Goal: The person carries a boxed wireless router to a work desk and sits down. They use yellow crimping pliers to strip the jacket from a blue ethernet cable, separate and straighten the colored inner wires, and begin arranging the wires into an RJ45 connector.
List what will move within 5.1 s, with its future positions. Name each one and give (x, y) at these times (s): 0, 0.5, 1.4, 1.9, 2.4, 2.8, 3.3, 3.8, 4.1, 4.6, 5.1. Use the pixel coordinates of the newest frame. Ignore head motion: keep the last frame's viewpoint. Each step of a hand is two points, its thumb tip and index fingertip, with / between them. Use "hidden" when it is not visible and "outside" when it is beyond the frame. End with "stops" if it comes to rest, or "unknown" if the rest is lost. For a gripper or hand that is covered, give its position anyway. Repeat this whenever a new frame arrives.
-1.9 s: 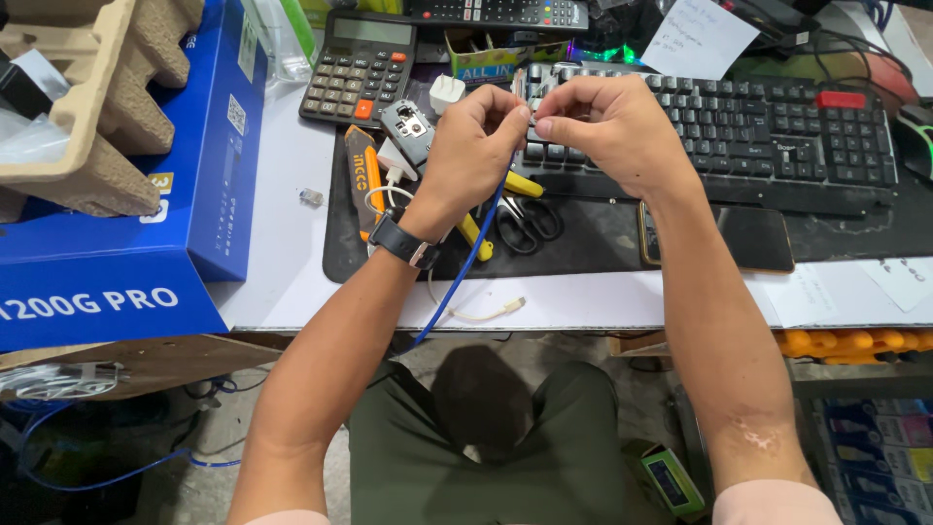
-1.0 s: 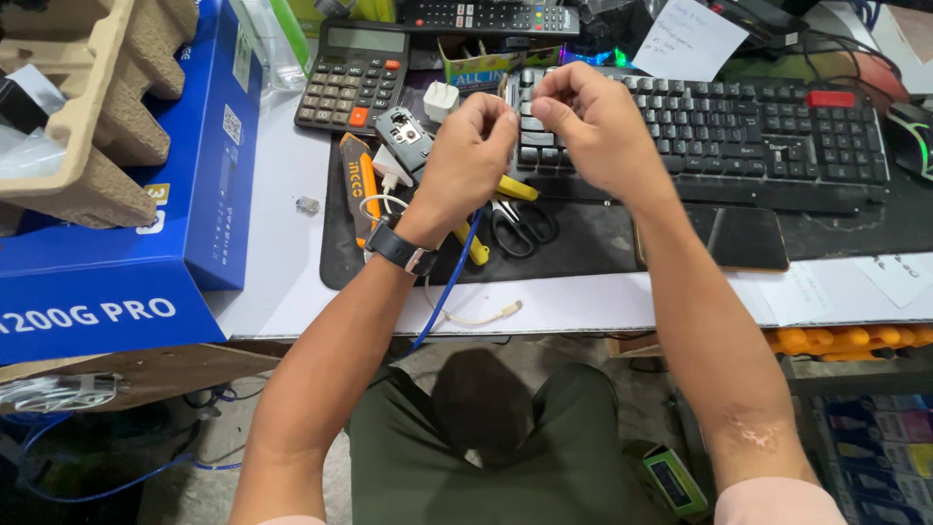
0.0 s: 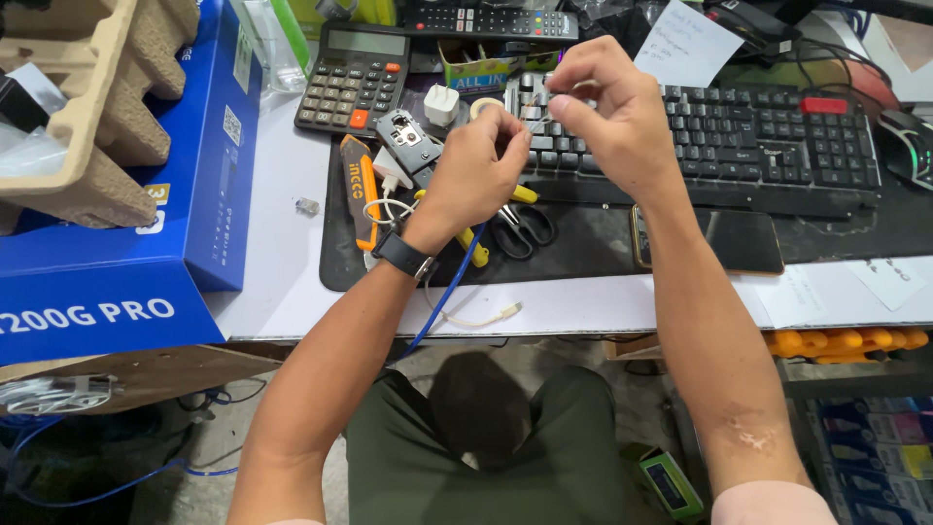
blue ethernet cable: (459, 274) (460, 277) (460, 277) (461, 277) (460, 278) (460, 278) (452, 276) (459, 282) (448, 286) (433, 294) (434, 294)
right hand: (551, 111)/(554, 92) (543, 114)/(547, 111) (557, 105)/(553, 92) (551, 101)/(545, 104) (541, 108)/(538, 111) (553, 87)/(541, 102) (521, 115)/(519, 116) (531, 100)/(528, 117) (533, 104)/(543, 115) (531, 98)/(534, 116) (525, 115)/(522, 116)

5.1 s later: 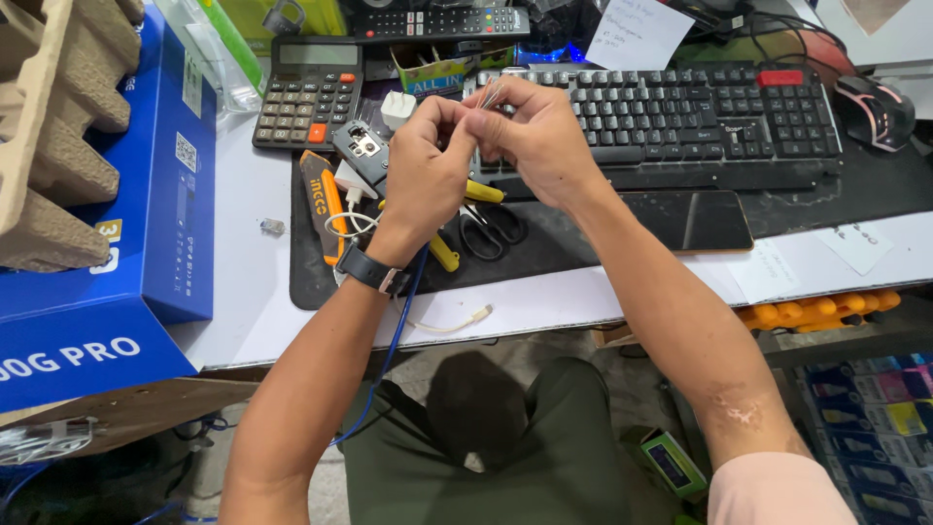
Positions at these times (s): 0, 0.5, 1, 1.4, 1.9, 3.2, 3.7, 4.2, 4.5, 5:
blue ethernet cable: (410, 298) (445, 294) (435, 299) stops
right hand: (480, 111)/(478, 112) (482, 97)/(498, 110) (496, 93)/(502, 113) (489, 95)/(498, 115) (488, 95)/(496, 115) (503, 103)/(502, 83) (499, 104)/(509, 61) (494, 105)/(511, 61) (494, 106)/(500, 70) (498, 104)/(511, 80)

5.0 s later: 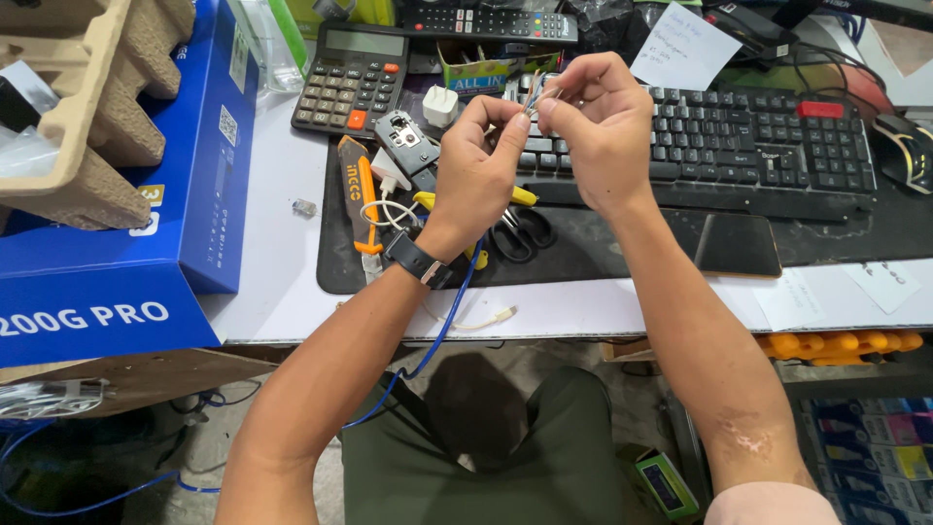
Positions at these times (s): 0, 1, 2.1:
left hand: (524, 118)/(524, 121) (524, 120)/(522, 122) (525, 135)/(516, 147)
right hand: (545, 104)/(561, 82) (545, 103)/(561, 69) (537, 99)/(538, 126)

